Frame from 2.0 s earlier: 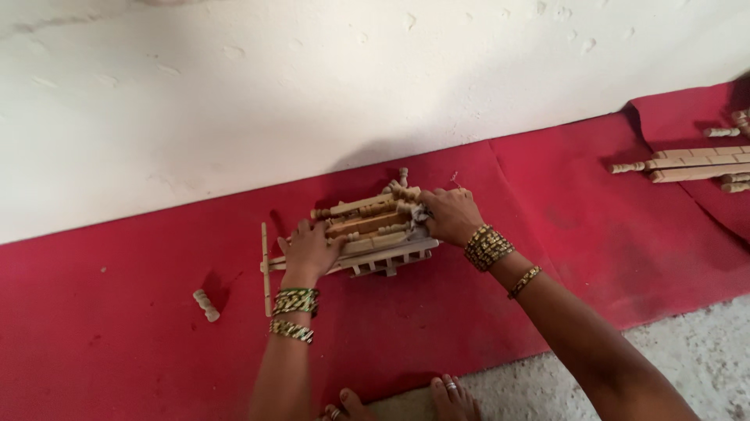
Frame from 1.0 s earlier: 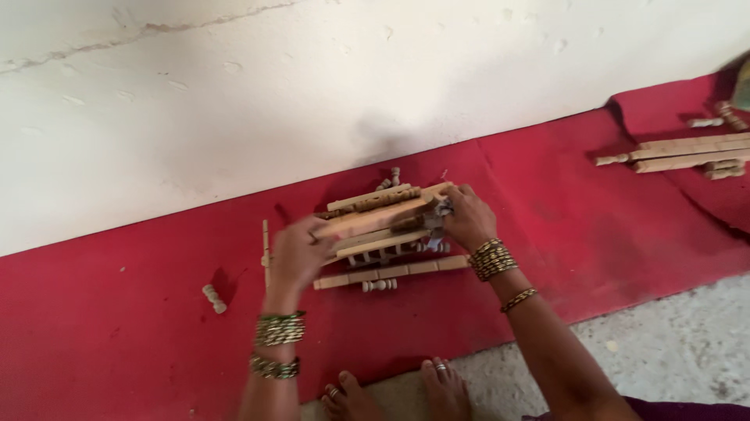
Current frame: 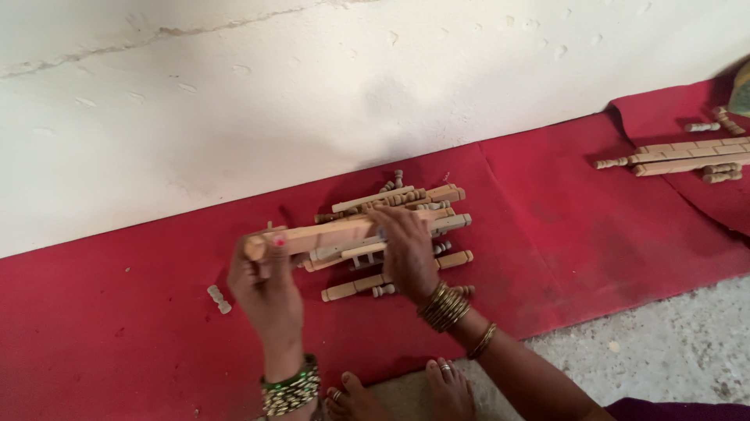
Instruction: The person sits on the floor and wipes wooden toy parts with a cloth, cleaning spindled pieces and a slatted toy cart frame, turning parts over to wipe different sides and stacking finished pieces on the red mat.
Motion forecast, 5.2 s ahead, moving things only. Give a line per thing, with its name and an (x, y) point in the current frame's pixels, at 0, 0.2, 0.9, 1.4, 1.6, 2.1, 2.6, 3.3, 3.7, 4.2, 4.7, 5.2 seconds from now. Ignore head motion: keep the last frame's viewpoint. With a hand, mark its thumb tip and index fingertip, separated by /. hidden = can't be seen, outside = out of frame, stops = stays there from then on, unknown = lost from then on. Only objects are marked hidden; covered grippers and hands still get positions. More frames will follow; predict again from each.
slatted wooden toy cart: (377, 240) (377, 240) (376, 238) (380, 233) (384, 229) (378, 206) (390, 221) (383, 200) (381, 180) (406, 156) (407, 166) (412, 245)
light grey cloth: (382, 234) (415, 228) (400, 216) (405, 220) (410, 220) (441, 234) (450, 266) (454, 218) hidden hidden hidden hidden
long grooved wooden bar: (342, 232) (328, 251) (384, 280) (403, 279) (409, 281) (422, 297) (422, 297) (422, 297) (422, 297) (422, 297) (451, 256) hidden
bunch of grooved wooden bars: (398, 222) (398, 222) (355, 223) (368, 221) (373, 219) (367, 211) (393, 237) (385, 224) (392, 243) (400, 239) (394, 222) (398, 213)
bunch of small turned wooden spindles: (389, 202) (389, 202) (356, 208) (366, 205) (372, 201) (390, 176) (403, 176) stops
left hand: (276, 238)/(286, 238) (266, 242)/(277, 247) (317, 267)/(320, 266) (332, 254)/(317, 270) (338, 249)/(324, 260) (320, 252)/(326, 245) (315, 253)/(296, 270) (330, 245)/(321, 241) (334, 246)/(317, 227) (402, 305)/(406, 258) (425, 262)/(410, 218) (417, 282)/(398, 243)
right hand: (381, 224)/(369, 214) (409, 212)/(402, 209) (369, 201)/(370, 202) (378, 201)/(377, 200) (383, 197)/(381, 196) (388, 218)/(382, 218) (388, 272)/(392, 260) (406, 224)/(395, 221) (413, 193)/(408, 187) (452, 180)/(441, 166) (448, 184)/(437, 173) (424, 209)/(420, 202)

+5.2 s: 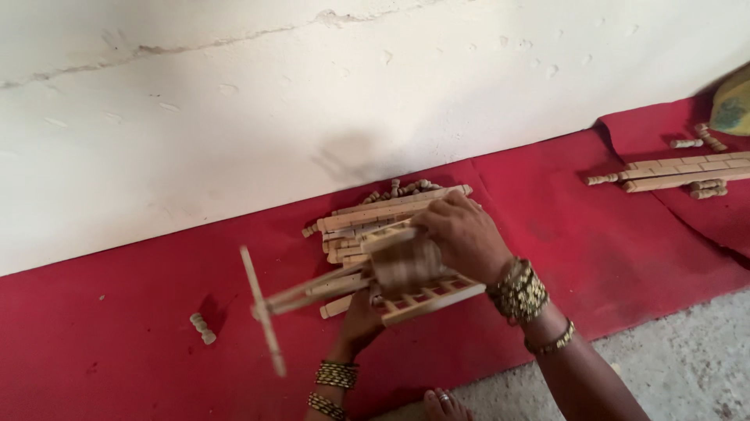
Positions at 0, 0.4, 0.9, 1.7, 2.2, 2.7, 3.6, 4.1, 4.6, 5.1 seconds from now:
slatted wooden toy cart: (408, 267) (406, 259) (376, 263) (385, 261) (397, 259) (389, 264) (385, 262) (389, 261) (381, 254) (382, 255)
light grey cloth: hidden hidden (431, 282) (392, 249) (428, 249) (399, 262) (376, 249) (386, 278) (412, 248) (369, 261)
left hand: (413, 304)/(392, 263) (325, 258)/(366, 255) (312, 268)/(339, 256) (340, 271)/(354, 255) (331, 269)/(349, 265) (319, 274)/(338, 267) (333, 278)/(344, 260) (338, 278)/(352, 266) (319, 280)/(329, 268) (319, 274)/(337, 269)
right hand: (420, 229)/(415, 223) (429, 217)/(419, 208) (409, 248)/(419, 233) (350, 284)/(348, 282) (430, 243)/(424, 229) (408, 249)/(404, 240) (383, 266)/(378, 251) (395, 262)/(381, 247) (412, 253)/(404, 237) (367, 274)/(365, 264)

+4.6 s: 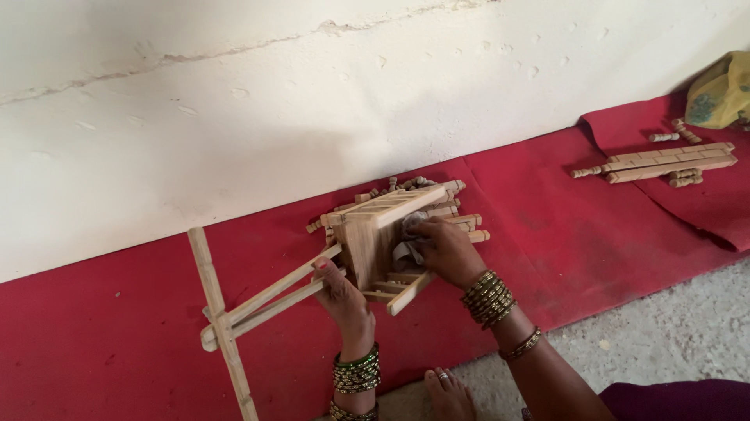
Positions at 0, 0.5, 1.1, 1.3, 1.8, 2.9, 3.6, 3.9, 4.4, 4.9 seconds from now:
slatted wooden toy cart: (381, 246) (382, 246) (376, 264) (381, 262) (377, 276) (373, 286) (375, 277) (378, 288) (386, 273) (394, 266)
light grey cloth: (410, 237) (370, 242) (381, 248) (432, 229) (398, 222) (404, 242) (424, 227) (412, 222) (434, 224) (382, 237)
left hand: (323, 270)/(332, 261) (323, 264)/(340, 261) (340, 255)/(346, 246) (336, 263)/(330, 254) (333, 267)/(330, 258) (325, 267)/(327, 266) (313, 271)/(318, 264) (335, 267)/(336, 264) (327, 262)/(331, 258) (354, 258)/(354, 248)
right hand: (411, 242)/(403, 227) (369, 255)/(366, 245) (393, 256)/(389, 252) (445, 224)/(434, 223) (418, 231)/(408, 234) (404, 247)/(395, 243) (449, 218)/(439, 223) (397, 254)/(385, 253) (457, 224)/(446, 222) (380, 278)/(378, 281)

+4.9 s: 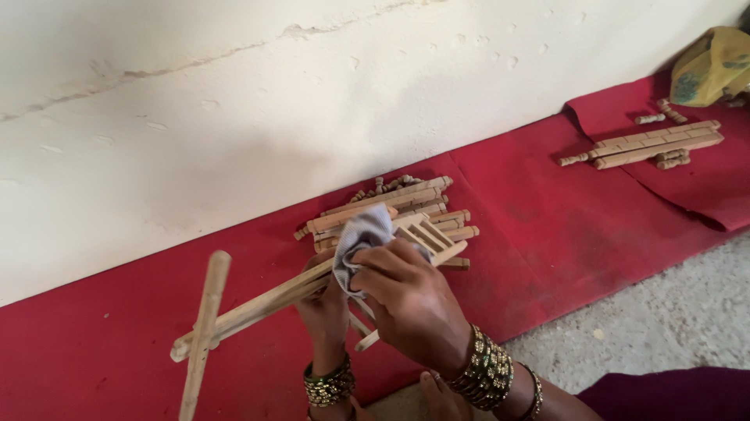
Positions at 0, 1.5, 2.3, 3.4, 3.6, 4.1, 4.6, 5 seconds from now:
slatted wooden toy cart: (381, 269) (362, 256) (379, 257) (397, 248) (391, 247) (388, 243) (363, 229) (338, 226)
light grey cloth: (361, 243) (411, 236) (419, 242) (357, 286) (343, 296) (405, 256) (462, 219) (394, 234)
left hand: (340, 264)/(339, 253) (293, 257)/(319, 274) (308, 256)/(331, 289) (328, 271)/(339, 264) (352, 282)/(336, 264) (315, 274)/(331, 258) (303, 268)/(332, 250) (294, 278)/(320, 255)
right hand: (362, 285)/(360, 289) (405, 246)/(402, 231) (417, 234)/(421, 223) (398, 289)/(382, 293) (361, 321)/(343, 321) (391, 275)/(390, 276) (496, 195)/(479, 204) (374, 255)/(378, 230)

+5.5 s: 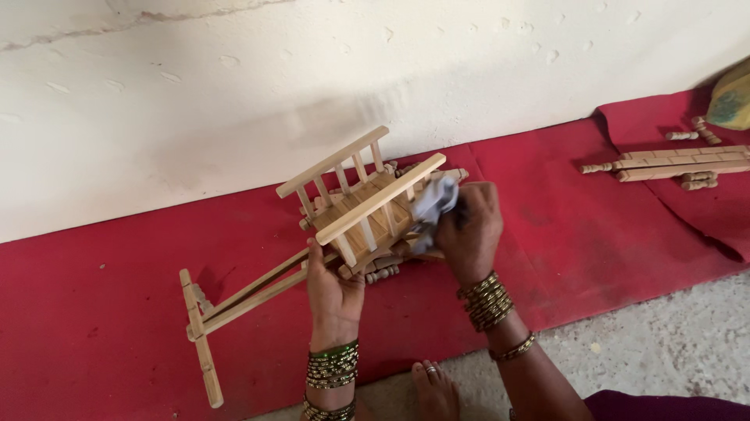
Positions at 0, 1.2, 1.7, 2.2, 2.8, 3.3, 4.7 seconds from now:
slatted wooden toy cart: (361, 214) (369, 213) (373, 230) (351, 225) (405, 293) (392, 260) (412, 314)
light grey cloth: (431, 210) (352, 261) (428, 216) (424, 245) (422, 223) (431, 197) (387, 221)
left hand: (308, 242)/(331, 238) (338, 238)/(352, 224) (324, 241)/(342, 235) (302, 244)/(333, 238) (351, 255)/(362, 253) (322, 246)/(345, 225) (391, 273)/(395, 241)
right hand: (445, 201)/(446, 196) (371, 259)/(367, 262) (440, 210)/(438, 201) (424, 242)/(415, 234) (426, 247)/(414, 223) (428, 221)/(426, 211) (408, 217)/(401, 209)

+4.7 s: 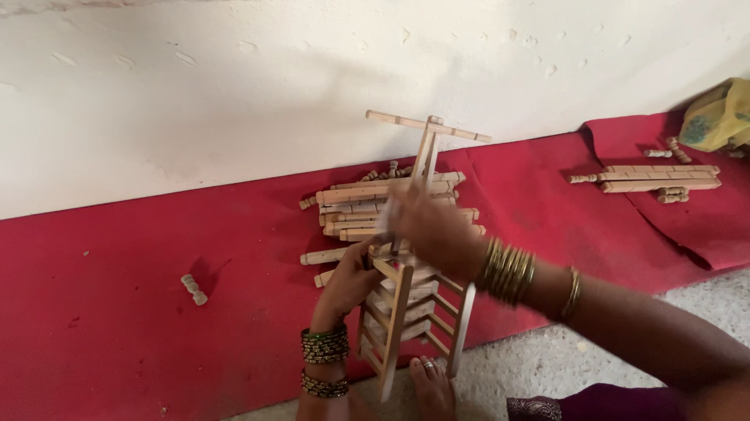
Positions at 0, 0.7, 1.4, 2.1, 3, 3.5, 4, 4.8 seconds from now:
slatted wooden toy cart: (410, 310) (405, 316) (410, 296) (413, 279) (416, 277) (415, 281) (411, 289) (405, 285)
light grey cloth: (390, 216) (402, 243) (410, 210) (408, 158) (487, 157) (456, 176) (395, 230) (403, 225)
left hand: (391, 268)/(396, 238) (383, 274)/(395, 243) (387, 258)/(392, 232) (394, 253)/(393, 228) (387, 259)/(386, 226) (393, 257)/(386, 229) (391, 259)/(392, 222) (390, 252)/(391, 213)
right hand: (411, 213)/(405, 205) (405, 245)/(407, 248) (417, 208)/(404, 202) (439, 140)/(418, 127) (511, 124)/(491, 114) (492, 139)/(457, 132) (407, 217)/(401, 207) (400, 235)/(402, 230)

